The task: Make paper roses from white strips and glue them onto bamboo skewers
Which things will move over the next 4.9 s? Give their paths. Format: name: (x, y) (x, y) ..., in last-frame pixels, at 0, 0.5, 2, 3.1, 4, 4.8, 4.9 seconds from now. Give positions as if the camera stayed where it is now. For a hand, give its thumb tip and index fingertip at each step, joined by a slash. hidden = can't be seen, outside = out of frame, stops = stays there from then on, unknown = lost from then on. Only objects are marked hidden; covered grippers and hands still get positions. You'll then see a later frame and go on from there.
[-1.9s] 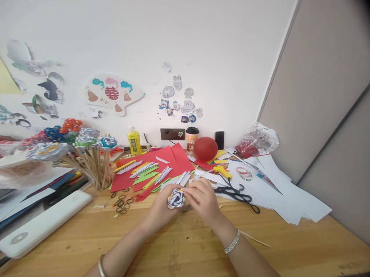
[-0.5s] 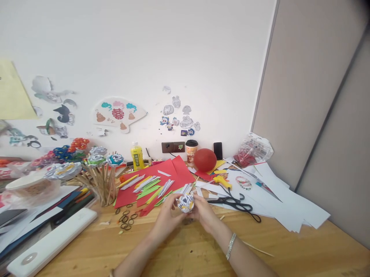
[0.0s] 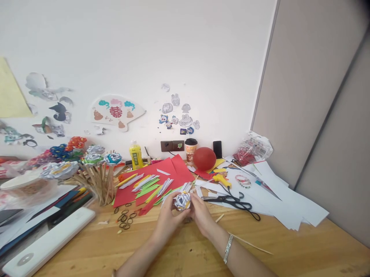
left hand: (187, 209)/(182, 193) (185, 202)/(182, 195) (185, 204)/(182, 192) (182, 207)/(181, 194) (181, 203)/(181, 193) stops
right hand: (189, 193)/(185, 194) (186, 201)/(184, 201) (186, 200)/(185, 203) (183, 206)/(182, 208) (184, 203)/(183, 206) (189, 198)/(187, 200) (189, 196)/(189, 195)

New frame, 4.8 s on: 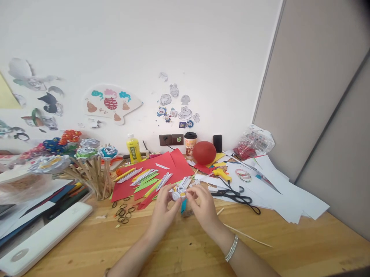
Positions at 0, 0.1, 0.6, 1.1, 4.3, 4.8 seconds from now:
white and yellow paper rose: (178, 193) (179, 192) (180, 192) (175, 197) (171, 186) (176, 193)
left hand: (180, 196)/(177, 186) (181, 196)/(177, 186) (182, 200)/(177, 184) (181, 200)/(176, 186) (173, 185)/(172, 178) (177, 199)/(180, 186)
right hand: (188, 193)/(186, 195) (188, 191)/(188, 189) (185, 196)/(184, 182) (186, 193)/(182, 186) (141, 252)/(132, 231) (152, 239)/(152, 243)

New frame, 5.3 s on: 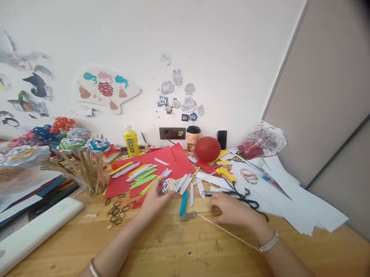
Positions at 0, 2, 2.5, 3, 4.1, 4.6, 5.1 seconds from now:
white and yellow paper rose: (168, 186) (170, 200) (170, 200) (170, 200) (165, 192) (168, 190) (165, 195)
thick bamboo skewer: hidden hidden (30, 130) (118, 73) (201, 236) (179, 241) (179, 241)
left hand: (173, 189)/(169, 178) (59, 140)/(55, 133) (23, 91)/(13, 79) (8, 29)/(28, 33) (171, 195)/(170, 181) (168, 186)/(173, 185) (158, 188)/(170, 186)
right hand: (214, 220)/(213, 214) (209, 207)/(210, 214) (208, 208)/(209, 214) (201, 202)/(200, 202) (189, 218)/(183, 222) (216, 181)/(212, 172) (223, 174)/(225, 172)

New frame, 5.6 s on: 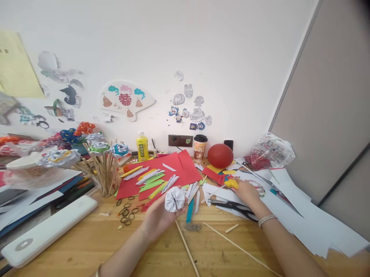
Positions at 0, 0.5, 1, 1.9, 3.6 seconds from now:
white and yellow paper rose: (175, 199) (170, 188) (187, 205) (189, 214) (181, 203)
left hand: (169, 193)/(178, 189) (165, 184)/(170, 181) (190, 210)/(190, 192) (190, 223)/(189, 199) (188, 210)/(184, 188)
right hand: (234, 186)/(237, 182) (204, 220)/(201, 217) (192, 209)/(192, 192) (192, 222)/(189, 199) unknown

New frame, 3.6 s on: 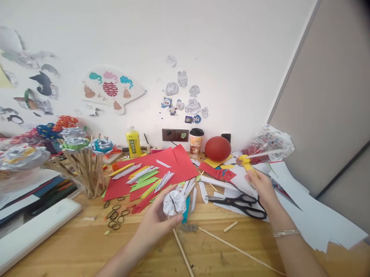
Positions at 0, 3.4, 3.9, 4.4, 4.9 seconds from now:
white and yellow paper rose: (175, 204) (164, 200) (164, 199) (163, 195) (175, 205)
left hand: (182, 213)/(177, 187) (167, 209)/(160, 189) (167, 207)/(160, 188) (168, 201)/(161, 187) (178, 213)/(176, 195)

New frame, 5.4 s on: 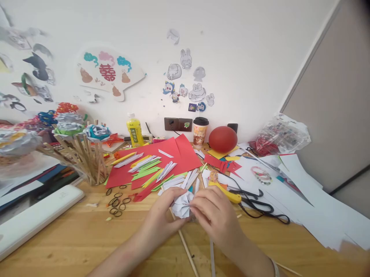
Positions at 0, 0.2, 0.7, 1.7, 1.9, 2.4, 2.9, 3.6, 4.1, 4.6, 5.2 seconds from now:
white and yellow paper rose: (183, 205) (183, 206) (182, 207) (184, 206) (184, 206) (185, 205) (188, 201) (236, 209) (244, 210) (232, 203) (208, 197)
left hand: (186, 212)/(188, 195) (187, 213)/(189, 197) (187, 212)/(190, 196) (188, 212)/(190, 195) (188, 212)/(190, 195) (189, 214)/(186, 188) (193, 206)/(183, 186) (235, 225)/(233, 188) (233, 223)/(237, 206) (215, 206)/(226, 207) (198, 194)/(207, 194)
right hand: (195, 204)/(191, 208) (194, 205)/(191, 208) (195, 203)/(190, 210) (197, 204)/(190, 211) (198, 202)/(191, 209) (197, 203)/(192, 208) (195, 198)/(197, 201) unknown

